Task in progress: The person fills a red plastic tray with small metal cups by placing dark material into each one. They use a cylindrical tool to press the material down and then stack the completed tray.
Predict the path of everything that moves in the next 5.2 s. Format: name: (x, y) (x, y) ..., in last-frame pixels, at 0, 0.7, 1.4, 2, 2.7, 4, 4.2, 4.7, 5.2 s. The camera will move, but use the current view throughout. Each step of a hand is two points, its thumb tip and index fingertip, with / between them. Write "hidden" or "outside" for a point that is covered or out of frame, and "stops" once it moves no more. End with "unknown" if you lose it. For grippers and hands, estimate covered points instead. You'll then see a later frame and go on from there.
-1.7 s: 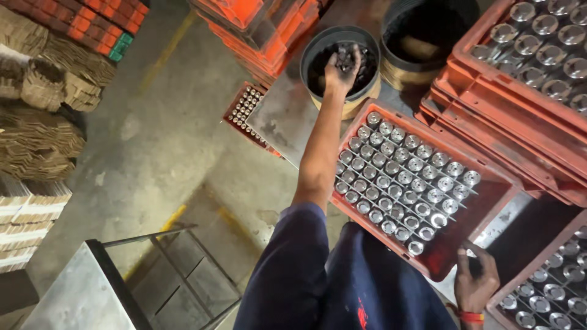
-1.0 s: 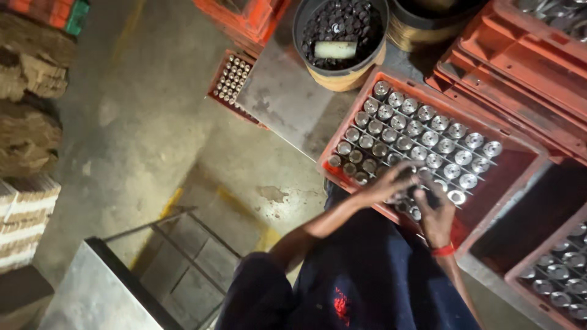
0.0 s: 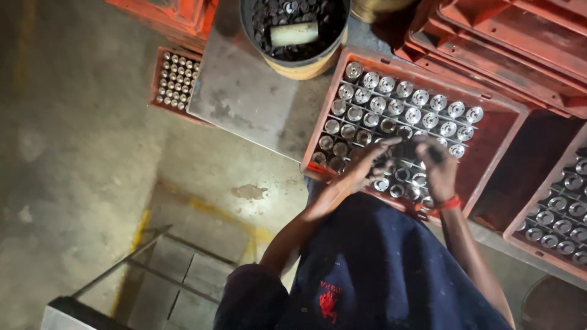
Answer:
handful of small dark discs: (382, 161) (367, 165) (379, 178) (398, 162) (375, 166) (332, 160) (347, 169) (336, 166) (349, 169)
left hand: (385, 149)/(398, 143) (367, 146)/(377, 150) (386, 163)/(391, 166) (409, 159)/(406, 148) (375, 150)/(384, 153) (329, 145)/(337, 140) (344, 155)/(351, 148) (332, 152)/(343, 153) (349, 151)/(355, 160)
right hand: (416, 148)/(414, 142) (414, 135)/(421, 131) (433, 160)/(436, 157) (411, 170)/(413, 154) (464, 144)/(478, 131) (360, 93)/(361, 85) (356, 163)/(348, 151) (369, 103)/(371, 98) (363, 133)/(360, 126)

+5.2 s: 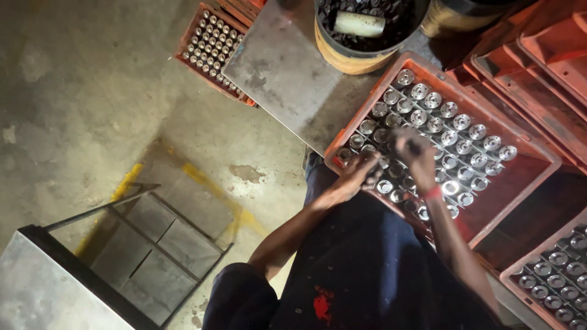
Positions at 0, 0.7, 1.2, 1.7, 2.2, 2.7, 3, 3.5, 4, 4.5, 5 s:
handful of small dark discs: (372, 172) (365, 171) (377, 173) (370, 170) (384, 183) (378, 167) (384, 166) (390, 180) (389, 172) (398, 176) (387, 177)
left hand: (378, 155)/(381, 165) (370, 149)/(371, 162) (381, 163)/(379, 163) (373, 155)/(379, 159) (393, 173)/(392, 175) (357, 135)/(401, 139) (358, 133)/(409, 141) (370, 146)/(409, 161) (364, 137)/(411, 148) (376, 140)/(424, 150) (385, 153)/(415, 158)
right hand: (396, 141)/(394, 134) (419, 115)/(424, 111) (381, 178)/(385, 169) (435, 121)/(442, 120) (401, 179)/(403, 166) (446, 134)/(456, 133) (433, 160)/(438, 157) (434, 179)/(435, 174) (457, 143)/(465, 142) (417, 190)/(422, 180) (482, 168)/(485, 169)

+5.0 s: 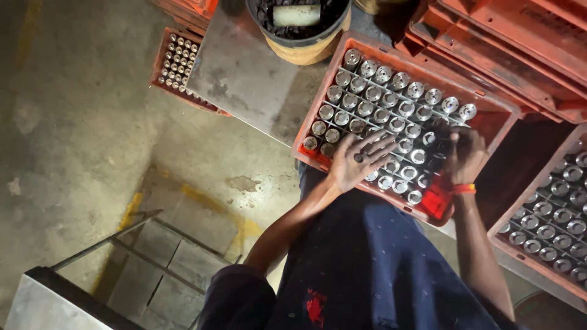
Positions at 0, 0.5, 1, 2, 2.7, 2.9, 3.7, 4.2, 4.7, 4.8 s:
handful of small dark discs: (360, 157) (368, 161) (365, 160) (348, 158) (325, 148) (329, 149) hidden hidden hidden hidden
left hand: (353, 133)/(384, 133) (380, 147)/(385, 147) (360, 138)/(383, 139) (330, 128)/(368, 131) (300, 117)/(346, 111) (303, 120)/(349, 114) (303, 126)/(344, 117) (321, 36)/(324, 22) outside outside
right hand: (452, 132)/(456, 132) (449, 126)/(450, 127) (455, 139)/(463, 136) (380, 136)/(384, 130) (359, 53)/(372, 47) (365, 49)/(374, 47) (379, 74)/(385, 73) (387, 85)/(391, 87) (420, 168)/(425, 162) (422, 172)/(428, 167)

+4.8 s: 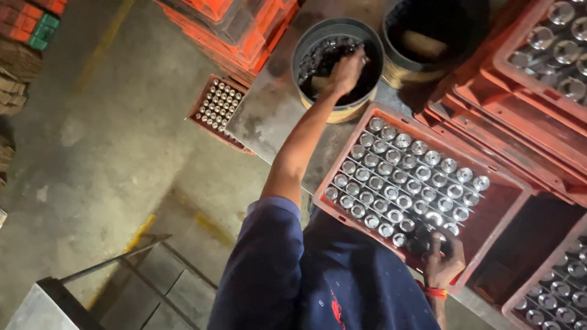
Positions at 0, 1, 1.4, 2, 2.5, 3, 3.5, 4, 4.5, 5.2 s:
handful of small dark discs: hidden (369, 214) (343, 201) (367, 204) (363, 203) (377, 213) (370, 205) (385, 227) (394, 218) (385, 214)
left hand: (372, 50)/(369, 43) (374, 199)/(375, 210) (347, 186)/(355, 187) (372, 185)/(377, 189) (366, 186)/(371, 186) (383, 201)/(390, 202) (355, 177)/(394, 182) (377, 192)/(403, 211) (385, 187)/(409, 205) (376, 188)/(408, 198)
right hand: (436, 235)/(442, 231) (391, 201)/(395, 196) (409, 134)/(415, 132) (409, 179)/(413, 175) (424, 144)/(432, 143) (418, 197)/(425, 191) (438, 152)/(444, 150) (395, 229)/(393, 213) (410, 224)/(407, 215) (428, 209)/(431, 202)

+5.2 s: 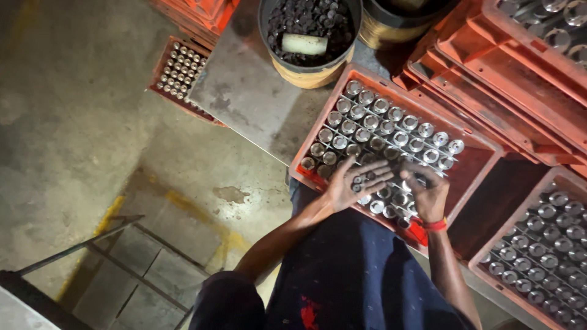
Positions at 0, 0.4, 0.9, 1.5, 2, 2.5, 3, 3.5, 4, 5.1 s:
white cylindrical pressing tool: (305, 45) (305, 45) (305, 45) (305, 45) (305, 45) (305, 45) (305, 45) (305, 45) (308, 44) (433, 216)
handful of small dark discs: (360, 182) (354, 178) (361, 188) (359, 182) (363, 182) (345, 177) (344, 174) hidden hidden hidden
left hand: (352, 155)/(383, 164) (337, 151)/(375, 157) (348, 158)/(379, 171) (347, 151)/(384, 159) (344, 149)/(385, 157) (329, 151)/(368, 159) (328, 150)/(366, 156) (287, 49)/(334, 39) (310, 46)/(315, 33) (416, 243)/(423, 209)
right hand: (402, 174)/(406, 167) (427, 124)/(434, 123) (384, 194)/(386, 183) (437, 133)/(448, 133) (373, 194)/(376, 183) (449, 166)/(453, 165) (452, 149)/(463, 143) (457, 199)/(464, 193) (454, 197)/(464, 193) (454, 227)/(453, 203)

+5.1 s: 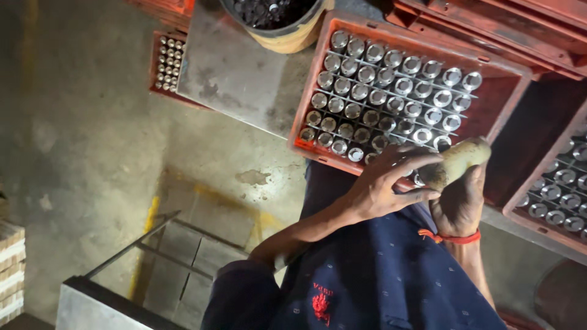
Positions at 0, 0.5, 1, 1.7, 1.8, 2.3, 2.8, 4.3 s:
white cylindrical pressing tool: (455, 163) (460, 167) (432, 190) (478, 190) (445, 189) (453, 168) (431, 160) (510, 90)
left hand: (435, 197)/(437, 159) (411, 175)/(409, 136) (329, 66)/(318, 76) (331, 60)/(317, 69) (331, 61)/(317, 71) (331, 60)/(316, 68) (333, 61)/(321, 73) (333, 64)/(316, 74)
right hand: (480, 172)/(477, 144) (466, 177)/(513, 151) (423, 187)/(441, 179) (463, 192)/(494, 194) (435, 192)/(450, 185) (439, 171)/(455, 161) (427, 171)/(434, 151) (500, 96)/(544, 85)

